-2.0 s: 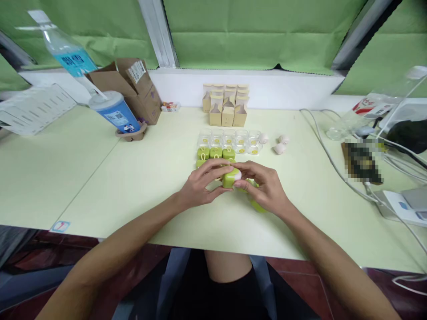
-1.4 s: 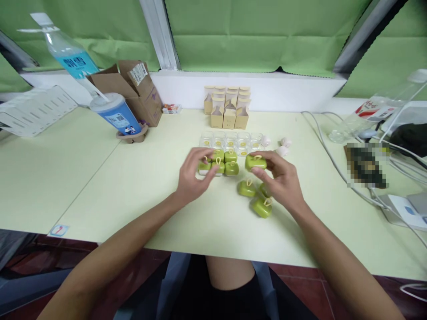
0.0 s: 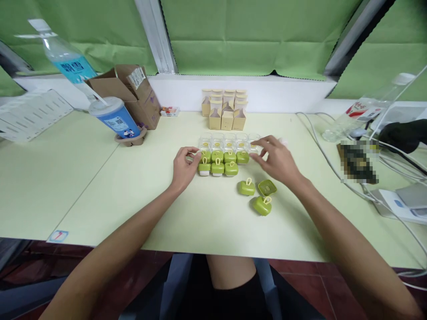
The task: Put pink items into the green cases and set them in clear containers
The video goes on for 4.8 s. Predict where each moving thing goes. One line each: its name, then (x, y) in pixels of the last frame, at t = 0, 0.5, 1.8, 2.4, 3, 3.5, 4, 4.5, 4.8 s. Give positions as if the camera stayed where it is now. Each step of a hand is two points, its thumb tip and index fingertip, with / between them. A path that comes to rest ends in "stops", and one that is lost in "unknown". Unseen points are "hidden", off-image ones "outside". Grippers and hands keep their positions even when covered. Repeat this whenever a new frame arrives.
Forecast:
green case with loop: (246, 188) (243, 191) (226, 182) (226, 178) (226, 185) (225, 184) (226, 182) (237, 171) (237, 174)
pale pink rounded item: (278, 151) (278, 151) (240, 182) (243, 179) (242, 186) stops
left hand: (199, 153)/(197, 151) (237, 197)/(256, 194) (240, 192)/(237, 170) (239, 191)/(237, 166) (243, 199)/(234, 173) (242, 196)/(232, 174) (241, 195)/(233, 173) (236, 191)/(238, 162) (235, 186)/(236, 168)
right hand: (251, 154)/(251, 146) (277, 157)/(276, 147) (243, 184)/(234, 174) (244, 185)/(242, 174) (250, 189)/(244, 175) (249, 188)/(241, 175) (248, 186)/(239, 176) (239, 194)/(232, 178) (235, 193)/(231, 180)

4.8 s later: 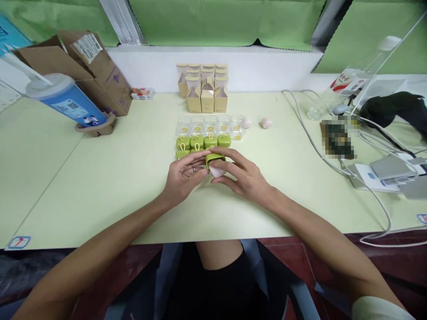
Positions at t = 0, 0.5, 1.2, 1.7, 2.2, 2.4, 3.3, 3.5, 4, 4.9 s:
green case with loop: (214, 160) (215, 163) (211, 164) (216, 159) (214, 158) (215, 162) (234, 143) (224, 150) stops
pale pink rounded item: (217, 169) (213, 171) (212, 172) (216, 166) (212, 152) (212, 156) hidden hidden hidden hidden
left hand: (211, 172)/(212, 153) (211, 171)/(211, 156) (211, 172)/(211, 158) (213, 174)/(214, 153) (212, 163)/(207, 150) (210, 163)/(208, 155) (188, 151)/(193, 148) (172, 144)/(168, 135) (179, 142)/(175, 135) (197, 161)/(195, 148)
right hand: (212, 180)/(207, 167) (211, 178)/(207, 169) (211, 177)/(204, 167) (213, 173)/(208, 162) (222, 172)/(218, 173) (217, 176)/(210, 158) (232, 152)/(233, 132) (226, 158)/(226, 146) (226, 159)/(222, 150) (264, 128)/(261, 125)

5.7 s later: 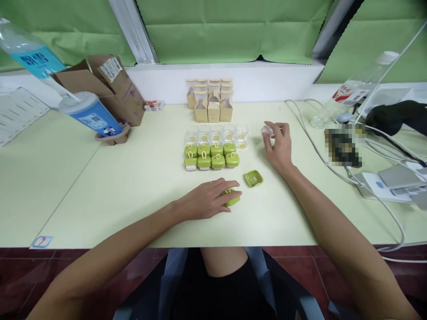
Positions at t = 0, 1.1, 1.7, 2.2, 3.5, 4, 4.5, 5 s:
green case with loop: (232, 197) (211, 171) (211, 173) (218, 166) (221, 165) (221, 168) (217, 166) (221, 172)
pale pink rounded item: (267, 132) (222, 168) (220, 170) (223, 174) (226, 172) (221, 176) (223, 171) (223, 167)
left hand: (233, 211)/(241, 195) (221, 181)/(215, 162) (221, 182)/(219, 160) (220, 182)/(223, 157) (219, 181)/(221, 159) (224, 182)/(221, 164) (220, 179)/(222, 158) (222, 175)/(222, 163)
right hand: (264, 133)/(264, 124) (223, 178)/(220, 161) (220, 179)/(220, 163) (219, 181)/(215, 167) (221, 177)/(219, 167) (222, 177)/(213, 174) (220, 178)/(213, 160) (222, 180)/(217, 161)

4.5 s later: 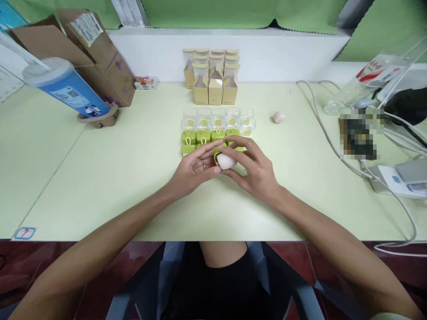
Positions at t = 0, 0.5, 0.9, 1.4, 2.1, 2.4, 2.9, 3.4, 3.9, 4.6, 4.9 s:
green case with loop: (220, 156) (225, 162) (221, 154) (255, 133) (249, 137) stops
green case with loop: hidden hidden hidden (260, 172) (260, 172) (260, 172) (260, 172) (260, 172) (260, 172) (259, 175) (245, 185)
pale pink rounded item: (226, 161) (227, 157) (223, 147) (243, 134) hidden hidden hidden hidden hidden hidden hidden
pale pink rounded item: (278, 117) (278, 117) (278, 117) (278, 117) (278, 117) (278, 117) (278, 117) (278, 117) (278, 117) (283, 125) (272, 131)
left hand: (222, 170)/(225, 146) (225, 165)/(225, 152) (221, 160)/(225, 158) (215, 162)/(225, 149) (182, 140)/(181, 136) (182, 141)/(182, 136) (182, 141)/(181, 136) (182, 141)/(181, 135) (181, 140)/(180, 135) (249, 181)/(269, 181) (241, 186)/(257, 182)
right hand: (222, 169)/(215, 148) (225, 171)/(220, 149) (229, 164)/(217, 153) (247, 143)/(249, 117) (247, 145)/(242, 132) (247, 145)/(242, 131) (249, 144)/(246, 123) (252, 140)/(246, 134) (253, 138)/(251, 123) (278, 126)/(280, 120) unknown

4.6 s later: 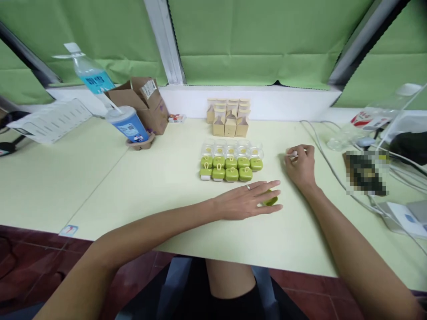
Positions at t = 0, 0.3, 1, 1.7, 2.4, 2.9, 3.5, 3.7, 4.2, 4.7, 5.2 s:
green case with loop: (270, 199) (257, 207) (226, 183) (229, 184) (230, 185) (236, 179) (238, 182) (239, 181) (240, 181) (238, 182) (234, 182)
pale pink rounded item: (293, 156) (282, 161) (239, 183) (239, 183) (240, 185) (239, 186) (236, 188) (237, 187) (239, 187) (239, 187) (240, 183)
left hand: (261, 204)/(280, 206) (253, 208)/(267, 205) (234, 187)/(234, 167) (234, 190)/(237, 171) (237, 190)/(240, 172) (235, 193)/(240, 170) (234, 189)/(240, 172) (233, 190)/(239, 173) (238, 196)/(241, 174) (237, 191)/(239, 174) (237, 192)/(238, 172)

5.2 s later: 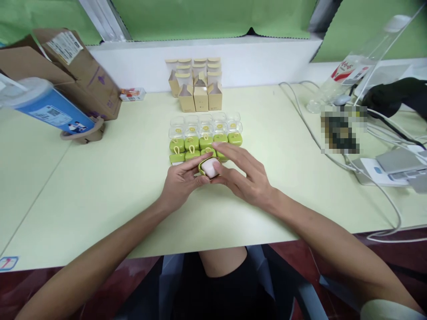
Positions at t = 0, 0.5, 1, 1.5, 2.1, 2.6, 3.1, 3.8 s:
green case with loop: (206, 166) (205, 174) (222, 164) (247, 144) (239, 152) stops
pale pink rounded item: (211, 167) (207, 167) (223, 155) hidden hidden hidden hidden hidden
left hand: (209, 178)/(209, 153) (212, 183)/(204, 168) (205, 172)/(209, 165) (170, 140)/(155, 129) (176, 139)/(164, 126) (165, 133)/(161, 125) (165, 120)/(166, 115) (165, 121)/(166, 119)
right hand: (212, 178)/(205, 169) (215, 180)/(205, 172) (221, 171)/(211, 157) (236, 153)/(244, 140) (227, 158)/(235, 147) (254, 125)/(251, 124) unknown

